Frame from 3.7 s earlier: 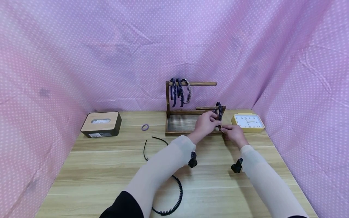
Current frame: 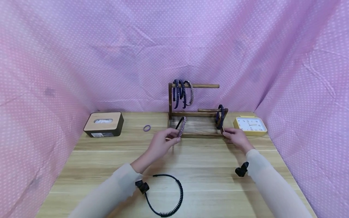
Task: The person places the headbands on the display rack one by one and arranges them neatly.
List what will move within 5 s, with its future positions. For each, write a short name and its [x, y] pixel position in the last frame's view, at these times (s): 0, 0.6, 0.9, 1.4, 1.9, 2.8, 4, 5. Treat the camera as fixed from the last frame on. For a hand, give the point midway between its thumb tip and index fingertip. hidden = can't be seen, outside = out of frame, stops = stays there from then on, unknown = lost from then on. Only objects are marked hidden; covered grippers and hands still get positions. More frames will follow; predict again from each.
pinkish-brown toothed headband: [182, 127] [196, 116] [202, 113] [211, 114] stops
left hand: [179, 137] [196, 120] [202, 116] [213, 113] [216, 114] [216, 117] [171, 163] [166, 214]

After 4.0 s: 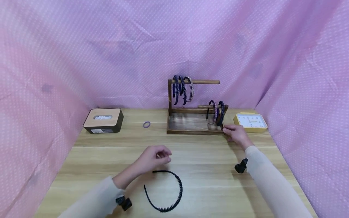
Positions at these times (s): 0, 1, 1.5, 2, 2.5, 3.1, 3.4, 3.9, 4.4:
black toothed headband: [167, 191] [167, 191] [169, 188] [171, 187] [171, 182] [181, 166] [186, 153] [191, 125] [197, 113]
left hand: [170, 159] [165, 209] [166, 210] [167, 212] [167, 204] [171, 184] [178, 169] [188, 138] [196, 121]

